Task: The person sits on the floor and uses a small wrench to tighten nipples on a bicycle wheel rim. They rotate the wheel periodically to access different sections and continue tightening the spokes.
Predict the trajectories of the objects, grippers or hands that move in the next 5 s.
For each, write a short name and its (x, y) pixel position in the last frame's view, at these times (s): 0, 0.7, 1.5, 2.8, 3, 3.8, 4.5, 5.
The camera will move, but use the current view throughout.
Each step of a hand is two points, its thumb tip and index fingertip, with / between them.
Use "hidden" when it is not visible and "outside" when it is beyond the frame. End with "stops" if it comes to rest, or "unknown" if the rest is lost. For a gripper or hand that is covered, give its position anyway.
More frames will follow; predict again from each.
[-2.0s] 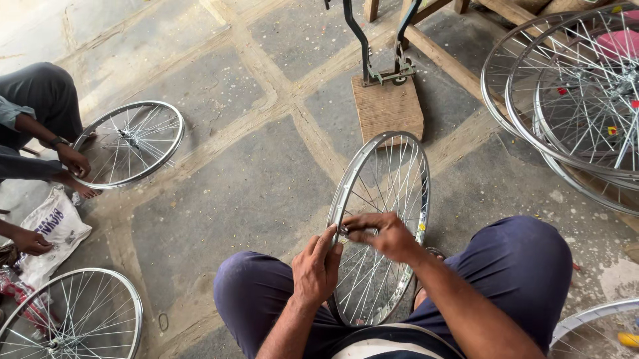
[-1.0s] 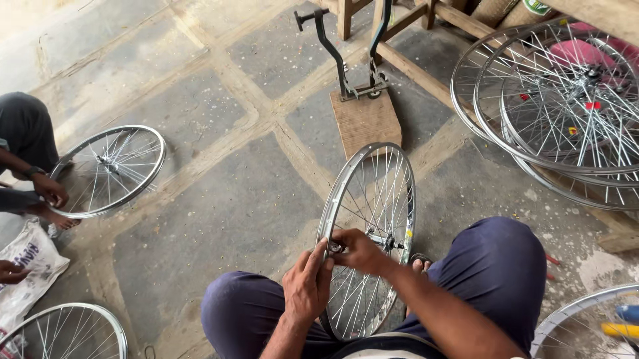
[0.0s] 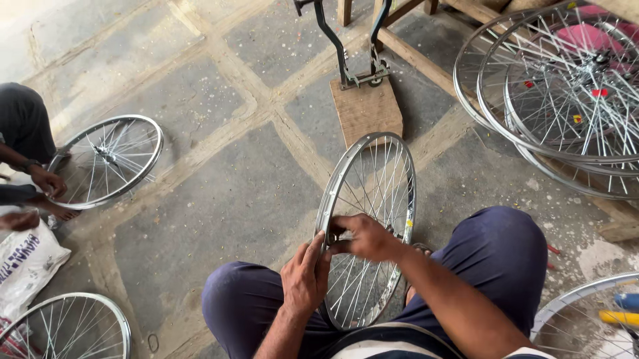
silver spoked bicycle wheel with yellow sticker: (365, 231) (368, 225) (363, 220) (377, 232) (381, 235) (372, 234) stops
small metal spoke wrench: (334, 236) (340, 245) (352, 240) (343, 225) (349, 232) (343, 236) stops
left hand: (327, 251)/(321, 231) (336, 259)/(313, 233) (342, 245)/(318, 217) (342, 252)/(324, 226) (345, 245)/(336, 223) (337, 248)/(331, 228) stops
right hand: (324, 249)/(326, 234) (325, 251)/(324, 236) (339, 242)/(345, 230) (337, 235)/(331, 221) (337, 232)/(355, 227) (329, 234)/(342, 229) (335, 246)/(329, 243) (341, 249)/(337, 235)

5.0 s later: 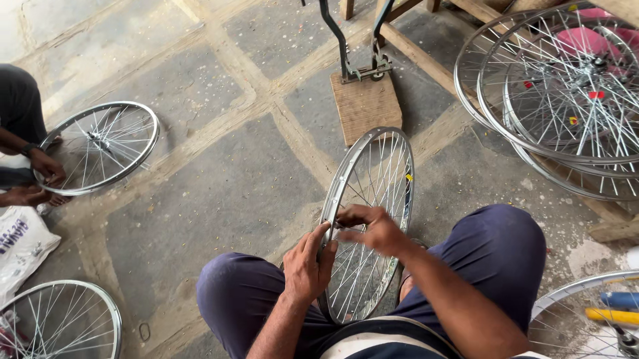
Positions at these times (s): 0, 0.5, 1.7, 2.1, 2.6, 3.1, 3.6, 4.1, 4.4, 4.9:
small metal spoke wrench: (339, 226) (341, 227) (342, 225) (344, 229) (341, 228) (340, 233) (359, 233) (354, 240) (354, 241) (349, 235)
left hand: (333, 242)/(327, 222) (334, 241)/(327, 222) (336, 244)/(328, 224) (337, 245)/(329, 225) (336, 244)/(325, 225) (333, 246)/(318, 222) (346, 256)/(322, 224) (346, 254)/(321, 224) (347, 254)/(323, 223) (340, 248)/(316, 218)
right hand: (338, 240)/(334, 227) (330, 227)/(341, 215) (350, 223)/(339, 208) (332, 231)/(340, 217) (328, 239)/(326, 231) (333, 237)/(339, 228) (348, 244)/(352, 230) (342, 236)/(339, 219) (354, 243)/(342, 235) (335, 231)/(346, 227)

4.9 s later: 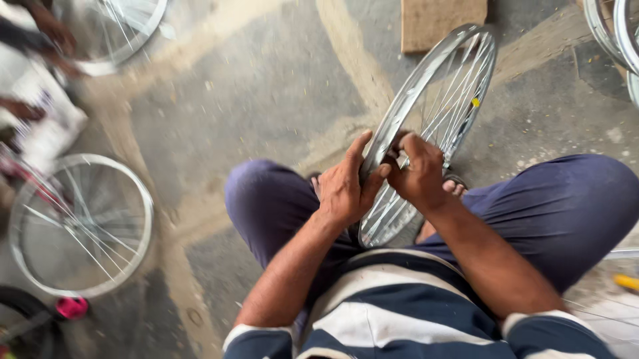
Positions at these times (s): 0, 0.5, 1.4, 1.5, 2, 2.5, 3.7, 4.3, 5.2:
silver spoked bicycle wheel with yellow sticker: (426, 136) (418, 138) (433, 142) (434, 141) (427, 143) (426, 142) (419, 150) (419, 148) (414, 150)
small metal spoke wrench: (398, 157) (367, 144) (376, 159) (376, 161) (369, 157) (363, 164) (385, 149) (378, 153) (378, 152)
left hand: (386, 169)/(364, 131) (402, 76)/(403, 44) (367, 189)/(362, 159) (366, 186)/(360, 161) (363, 180)/(356, 156) (361, 181)/(354, 159) (370, 173)/(366, 149) stops
right hand: (382, 149)/(397, 147) (369, 151)/(368, 141) (367, 168)/(365, 156) (367, 168)/(375, 158) (359, 154)/(366, 146) (358, 163)/(370, 164) (388, 156)/(370, 142) (360, 146)/(371, 140) (378, 161)/(365, 150)

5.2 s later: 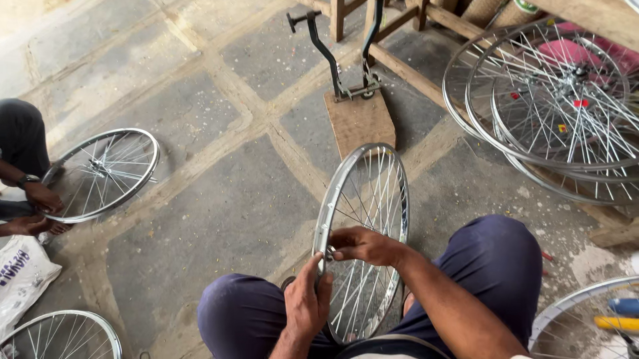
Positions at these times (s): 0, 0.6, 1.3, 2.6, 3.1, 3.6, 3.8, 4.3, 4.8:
silver spoked bicycle wheel with yellow sticker: (360, 244) (364, 241) (360, 230) (360, 231) (362, 232) (363, 231) (362, 230) (360, 245) (361, 246)
small metal spoke wrench: (330, 252) (333, 256) (354, 250) (329, 261) (318, 259) (324, 251) (333, 237) (323, 244) (329, 244)
left hand: (328, 273)/(318, 254) (330, 273)/(320, 256) (344, 279)/(331, 264) (322, 283)/(312, 272) (312, 190)/(305, 179) (306, 206)/(307, 199) (300, 242)/(302, 231) (313, 256)/(310, 240) (326, 259)/(318, 241)
right hand: (332, 261)/(320, 253) (322, 250)/(325, 245) (358, 260)/(354, 244) (319, 260)/(327, 252) (315, 267)/(315, 256) (325, 258)/(322, 248) (330, 244)/(332, 236) (310, 253)/(318, 239) (312, 243)/(313, 235)

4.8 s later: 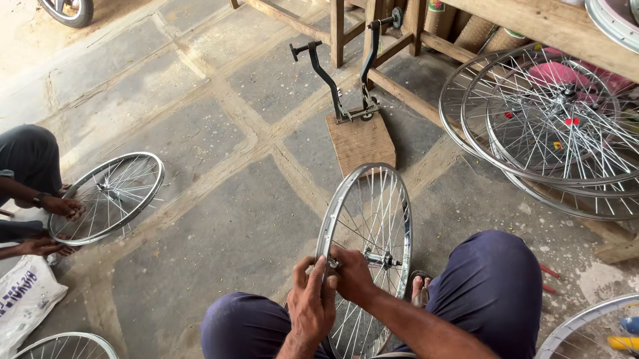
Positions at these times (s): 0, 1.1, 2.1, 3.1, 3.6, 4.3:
silver spoked bicycle wheel with yellow sticker: (363, 263) (363, 264) (362, 263) (361, 264) (361, 264) (356, 252)
small metal spoke wrench: (332, 262) (333, 265) (336, 268) (330, 264) (336, 269) (355, 269)
left hand: (330, 276)/(321, 259) (331, 280)/(322, 261) (333, 284)/(324, 264) (328, 283)/(319, 267) (332, 286)/(322, 270) (344, 292)/(328, 281)
right hand: (316, 261)/(317, 253) (333, 269)/(324, 270) (325, 276)/(331, 267) (335, 275)/(327, 259) (320, 275)/(328, 268) (339, 278)/(343, 265)

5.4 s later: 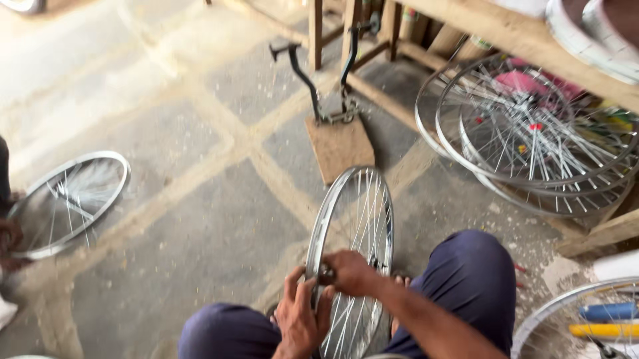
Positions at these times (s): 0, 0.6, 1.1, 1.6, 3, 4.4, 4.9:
silver spoked bicycle wheel with yellow sticker: (349, 264) (347, 262) (353, 249) (353, 249) (356, 245) (346, 261) (341, 251)
small metal spoke wrench: (326, 272) (318, 276) (312, 272) (338, 239) (336, 261) (326, 269) (351, 233)
left hand: (329, 288)/(315, 279) (315, 292)/(302, 286) (309, 290)/(297, 277) (303, 288)/(294, 275) (331, 283)/(317, 272) (319, 275)/(298, 251) (324, 234)/(341, 234)
right hand: (318, 280)/(317, 269) (309, 287)/(304, 269) (304, 285)/(307, 275) (336, 242)/(337, 236) (336, 271)/(340, 260) (321, 272)/(302, 270) (345, 246)/(345, 225)

